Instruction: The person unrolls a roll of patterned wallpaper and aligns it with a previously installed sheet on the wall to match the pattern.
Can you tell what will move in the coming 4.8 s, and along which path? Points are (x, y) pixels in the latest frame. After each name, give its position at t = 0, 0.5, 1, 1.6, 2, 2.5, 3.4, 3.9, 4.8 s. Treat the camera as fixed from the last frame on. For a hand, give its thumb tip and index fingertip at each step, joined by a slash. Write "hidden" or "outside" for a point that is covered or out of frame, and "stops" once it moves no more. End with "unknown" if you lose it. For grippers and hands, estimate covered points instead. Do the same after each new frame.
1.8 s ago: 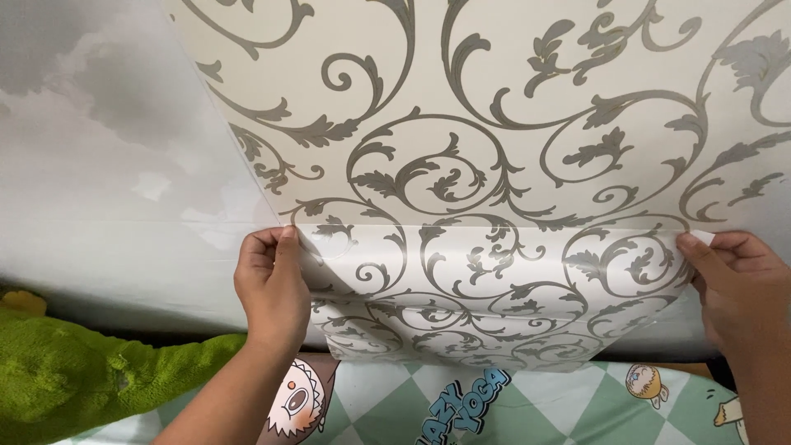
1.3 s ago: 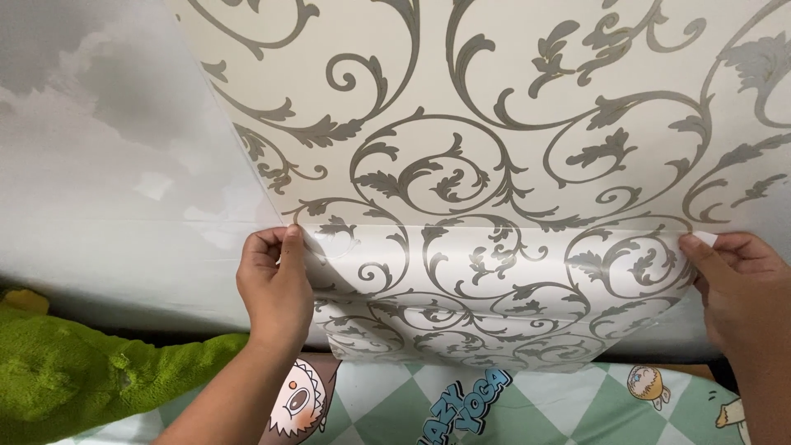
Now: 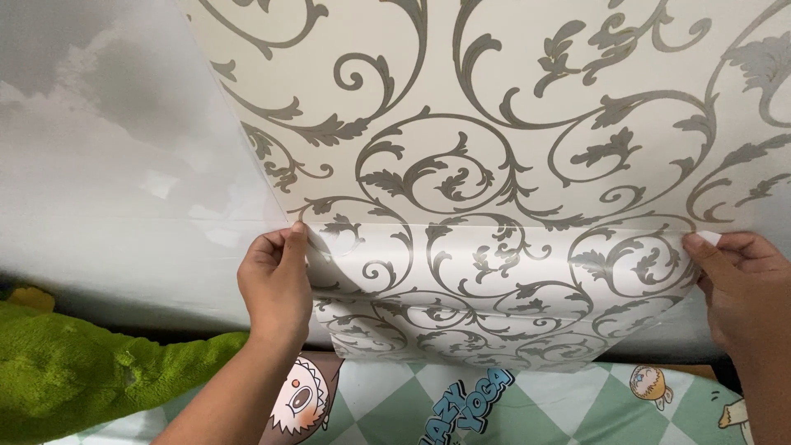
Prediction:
left hand: (295, 226)/(302, 243) (295, 226)/(302, 246) (294, 225)/(293, 260) (290, 225)/(291, 261) (271, 233)/(295, 258) (418, 303)/(385, 237) (428, 291)/(405, 230) (424, 290)/(399, 230) (460, 288)/(448, 233)

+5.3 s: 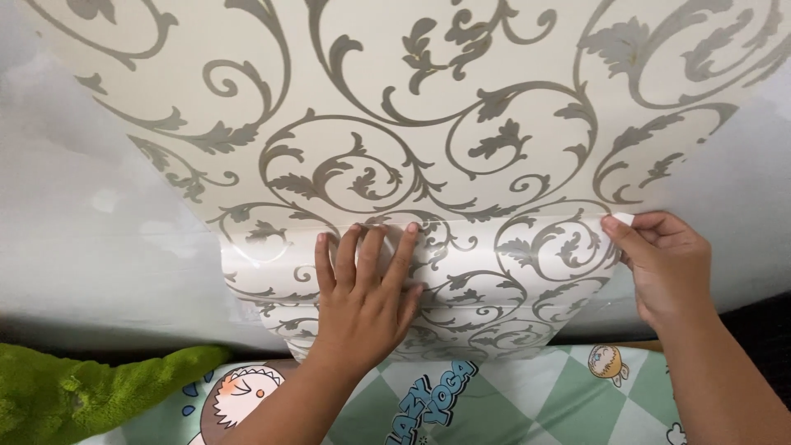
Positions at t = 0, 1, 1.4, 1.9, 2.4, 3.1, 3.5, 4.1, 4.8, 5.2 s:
glossy scroll-patterned wallpaper sheet: (425, 287) (455, 287) (362, 288) (381, 287) (400, 288) stops
left hand: (420, 280)/(410, 229) (455, 282)/(444, 227) (476, 280)/(473, 227) (493, 281)/(497, 228) (523, 280)/(527, 225) (529, 279)/(538, 222) stops
right hand: (606, 221)/(629, 228) (603, 223)/(627, 227) (602, 221)/(622, 226) (597, 217)/(615, 222) (595, 220)/(611, 222) (600, 221)/(609, 224) (604, 216)/(612, 223) (607, 214)/(614, 221) (608, 214)/(616, 221) (628, 215)/(640, 222)

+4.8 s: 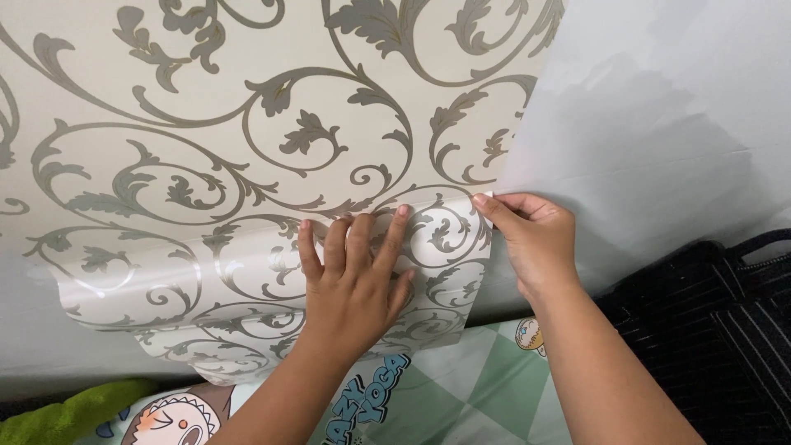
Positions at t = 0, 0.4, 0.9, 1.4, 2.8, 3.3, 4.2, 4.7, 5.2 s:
glossy scroll-patterned wallpaper sheet: (273, 294) (274, 295) (268, 296) (296, 299) (270, 302) (282, 296) (300, 299) stops
left hand: (405, 270)/(403, 212) (406, 270)/(403, 212) (388, 265)/(389, 210) (275, 280)/(265, 227) (75, 286)/(84, 285) (93, 280)/(103, 292) (83, 283)/(92, 291) (81, 283)/(100, 291) (109, 288)/(104, 282)
right hand: (473, 195)/(484, 200) (497, 192)/(511, 198) (482, 196)/(517, 207) (427, 205)/(479, 199) (310, 295)/(381, 212) (334, 273)/(394, 202) (522, 212)/(521, 215) (504, 218)/(503, 224) (488, 221)/(488, 219)

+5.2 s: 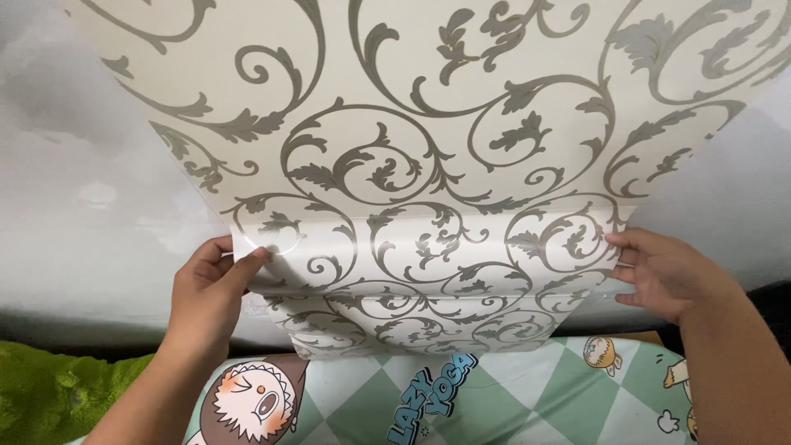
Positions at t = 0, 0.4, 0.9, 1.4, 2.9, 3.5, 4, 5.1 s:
left hand: (263, 252)/(257, 246) (261, 253)/(256, 253) (261, 250)/(258, 254) (259, 247)/(257, 258) (241, 243)/(240, 255) (213, 239)/(258, 237) (215, 237)/(273, 235) (217, 238)/(282, 266)
right hand: (607, 234)/(601, 233) (605, 219)/(625, 238) (596, 215)/(617, 242) (593, 210)/(634, 233) (662, 204)/(639, 225) (672, 195)/(616, 231) (663, 194)/(595, 242) (626, 206)/(591, 253)

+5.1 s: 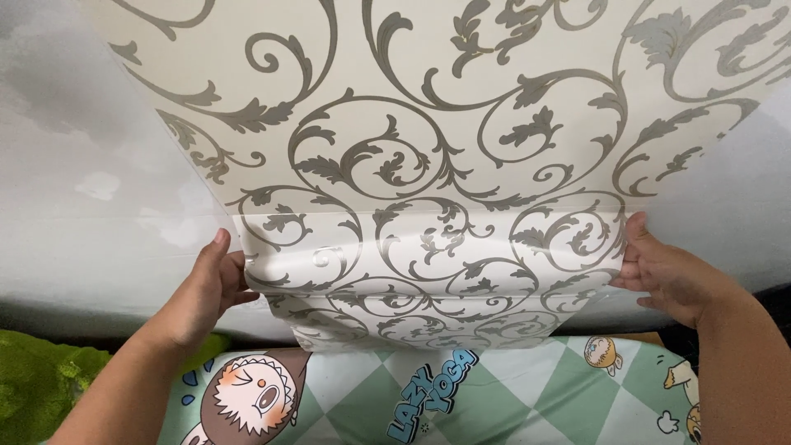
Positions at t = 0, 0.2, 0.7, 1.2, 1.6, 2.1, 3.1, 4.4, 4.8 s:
left hand: (222, 232)/(286, 262) (221, 232)/(288, 261) (222, 232)/(291, 262) (228, 232)/(294, 264) (232, 235)/(285, 259) (240, 240)/(286, 259) (263, 253)/(289, 281) (262, 283)/(281, 292) (263, 294)/(279, 300)
right hand: (635, 206)/(598, 254) (633, 208)/(595, 251) (625, 214)/(592, 255) (619, 216)/(593, 247) (602, 240)/(605, 263) (597, 252)/(589, 271) (594, 257)/(583, 272) (598, 270)/(581, 271) (610, 266)/(592, 270)

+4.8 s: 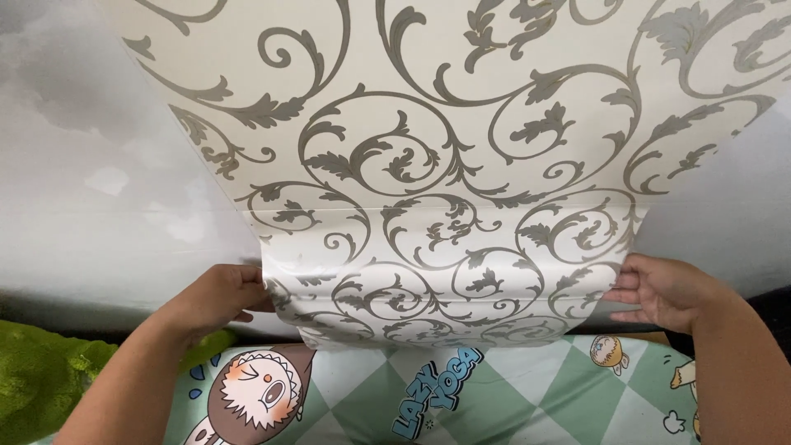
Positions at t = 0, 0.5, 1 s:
right hand: (618, 264)/(599, 268) (630, 252)/(598, 254) (609, 264)/(586, 270)

